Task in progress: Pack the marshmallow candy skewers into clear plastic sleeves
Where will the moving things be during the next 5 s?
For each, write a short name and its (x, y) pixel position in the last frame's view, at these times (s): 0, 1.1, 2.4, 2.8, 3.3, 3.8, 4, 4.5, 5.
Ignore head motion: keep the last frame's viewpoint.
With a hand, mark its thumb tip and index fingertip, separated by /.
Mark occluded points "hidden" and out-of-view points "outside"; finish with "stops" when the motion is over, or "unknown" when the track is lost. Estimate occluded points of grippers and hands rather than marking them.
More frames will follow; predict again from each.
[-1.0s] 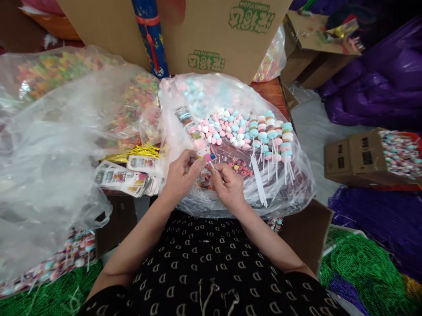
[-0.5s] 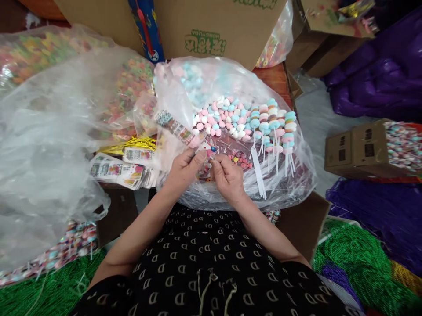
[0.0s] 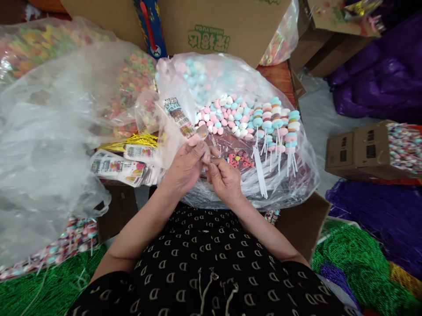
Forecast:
pastel marshmallow skewer: (185, 126) (197, 137) (82, 135) (85, 133) (130, 127) (137, 131) (146, 139) (128, 123) (140, 121)
clear printed plastic sleeve: (181, 119) (199, 134) (80, 133) (82, 130) (129, 124) (137, 128) (147, 134) (128, 119) (139, 117)
gold twist tie: hidden hidden hidden (153, 139) (139, 151) (138, 157) (141, 167) (135, 151) (149, 151)
left hand: (210, 137)/(210, 138) (193, 156)/(187, 161) (98, 147)/(111, 160) (102, 146)/(113, 159) (140, 148)/(144, 159) (136, 150)/(138, 169) (144, 158)/(133, 183) (119, 139)/(137, 162) (141, 147)/(155, 147)
right hand: (209, 165)/(203, 168) (183, 139)/(184, 132) (159, 143)/(160, 141) (160, 141)/(156, 143) (151, 153)/(146, 155) (131, 156)/(148, 158) (134, 167)/(138, 159) (136, 150)/(145, 155) (151, 151)/(156, 161)

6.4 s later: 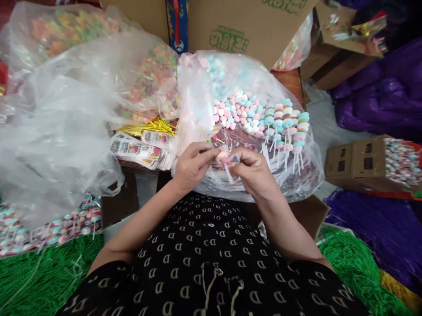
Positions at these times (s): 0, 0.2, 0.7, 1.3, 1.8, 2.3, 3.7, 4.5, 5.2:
pastel marshmallow skewer: (224, 158) (271, 184) hidden hidden hidden hidden hidden hidden hidden
clear printed plastic sleeve: (224, 158) (269, 183) hidden hidden hidden hidden hidden hidden hidden
gold twist tie: (224, 162) (285, 188) hidden hidden hidden hidden hidden hidden hidden
pastel marshmallow skewer: (301, 130) (301, 130) (301, 130) (301, 130) (301, 130) (301, 130) (301, 130) (317, 125) (267, 148)
clear printed plastic sleeve: hidden hidden hidden hidden (152, 129) (210, 136) (237, 148) (226, 132) (229, 139)
left hand: (215, 158)/(221, 152) (218, 156)/(225, 149) (163, 129)/(166, 125) (161, 139)/(158, 137) (158, 126)/(157, 131) (210, 143)/(209, 135) (228, 135)/(223, 144) (217, 118)/(205, 142) (219, 126)/(208, 143)
right hand: (220, 162)/(229, 166) (286, 187)/(290, 193) (288, 202)/(284, 201) (251, 181)/(244, 177) (212, 164)/(204, 164) (218, 132)/(217, 138) (259, 138)/(254, 157) (320, 145)/(309, 146) (290, 161)/(282, 161)

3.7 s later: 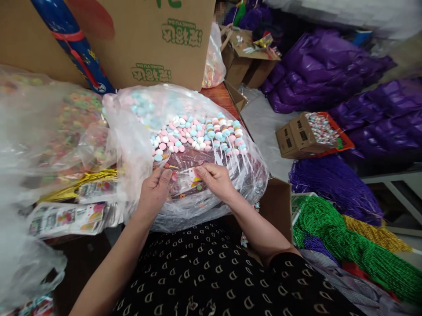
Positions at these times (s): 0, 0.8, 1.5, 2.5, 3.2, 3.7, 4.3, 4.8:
pastel marshmallow skewer: (239, 137) (246, 132) (209, 170) (199, 186) (178, 181) (174, 179) (173, 180) (171, 181)
clear printed plastic sleeve: (183, 178) (166, 169) (172, 173) (177, 184) (151, 171) (159, 171) (151, 176) (152, 174)
left hand: (171, 169)/(171, 177) (146, 163)/(149, 183) (152, 168)/(154, 183) (169, 174)/(162, 184) (161, 153)/(163, 165) (180, 166)/(181, 179) (154, 158)/(160, 162) (172, 165)/(169, 178)
right hand: (196, 166)/(203, 180) (254, 148)/(249, 149) (232, 175)/(226, 177) (220, 192)/(218, 192) (199, 194)/(197, 194) (192, 190)/(189, 198) (197, 191)/(192, 188) (192, 190)/(190, 198)

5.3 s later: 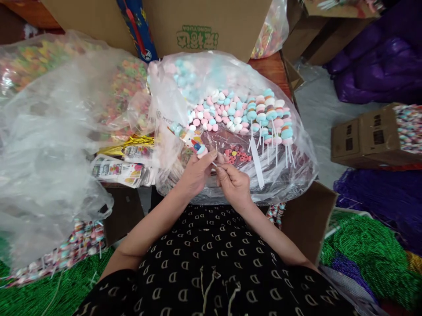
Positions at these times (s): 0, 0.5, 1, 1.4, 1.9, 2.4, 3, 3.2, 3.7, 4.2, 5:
pastel marshmallow skewer: (189, 140) (187, 145) (190, 145) (188, 147) (189, 144) (187, 148) (192, 133) (190, 134) (189, 136) (185, 131) (188, 137)
clear printed plastic sleeve: (181, 133) (175, 133) (180, 136) (177, 137) (180, 139) (184, 146) (190, 132) (189, 133) (188, 136) (183, 128) (190, 134)
left hand: (217, 149)/(214, 156) (190, 127)/(192, 132) (198, 136)/(201, 133) (186, 129)/(191, 139) (193, 132)/(196, 131) (199, 138)/(199, 150) (208, 151)/(207, 154) (209, 154)/(207, 163) (197, 136)/(204, 137) (204, 144)/(205, 160) (182, 155)/(183, 160)
right hand: (218, 169)/(212, 170) (217, 174)/(210, 170) (217, 170)/(210, 173) (218, 173)/(210, 168) (215, 167)/(210, 175) (211, 168)/(206, 175) (213, 165)/(208, 161) (211, 166)/(204, 154) (214, 166)/(205, 154) (201, 168)/(199, 175) (171, 145)/(177, 140)

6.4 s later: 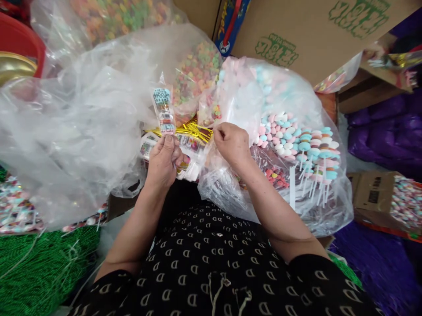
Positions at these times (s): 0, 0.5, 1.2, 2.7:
pastel marshmallow skewer: (165, 111) (204, 122) (227, 141) (224, 131)
clear printed plastic sleeve: (164, 106) (205, 118) (229, 137) (224, 128)
gold twist tie: (206, 129) (207, 147) (214, 161) (224, 158)
left hand: (171, 128)/(177, 144) (210, 146)/(206, 154) (218, 157)/(212, 175) (230, 154)/(234, 140)
right hand: (216, 131)/(214, 139) (217, 147)/(215, 153) (214, 161)/(213, 156) (229, 159)/(230, 167)

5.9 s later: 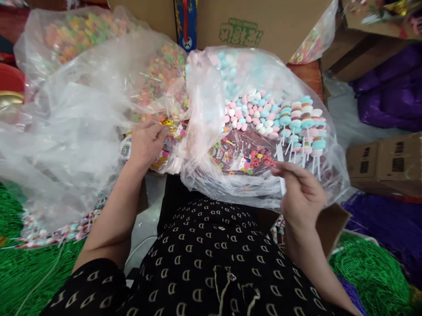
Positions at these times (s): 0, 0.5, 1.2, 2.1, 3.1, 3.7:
clear printed plastic sleeve: (170, 129) (222, 142) (242, 157) (247, 156) (227, 130) (230, 143)
pastel marshmallow skewer: hidden hidden hidden hidden (301, 116) (263, 149)
left hand: (166, 128)/(166, 134) (216, 149)/(215, 148) (240, 149)/(226, 158) (237, 150)/(229, 161) (223, 123)/(204, 143) (220, 131)/(211, 146)
right hand: (284, 171)/(279, 164) (224, 144)/(222, 142) (260, 148)/(258, 167) (267, 144)/(269, 169) (297, 139)/(288, 142) (297, 161)/(289, 159)

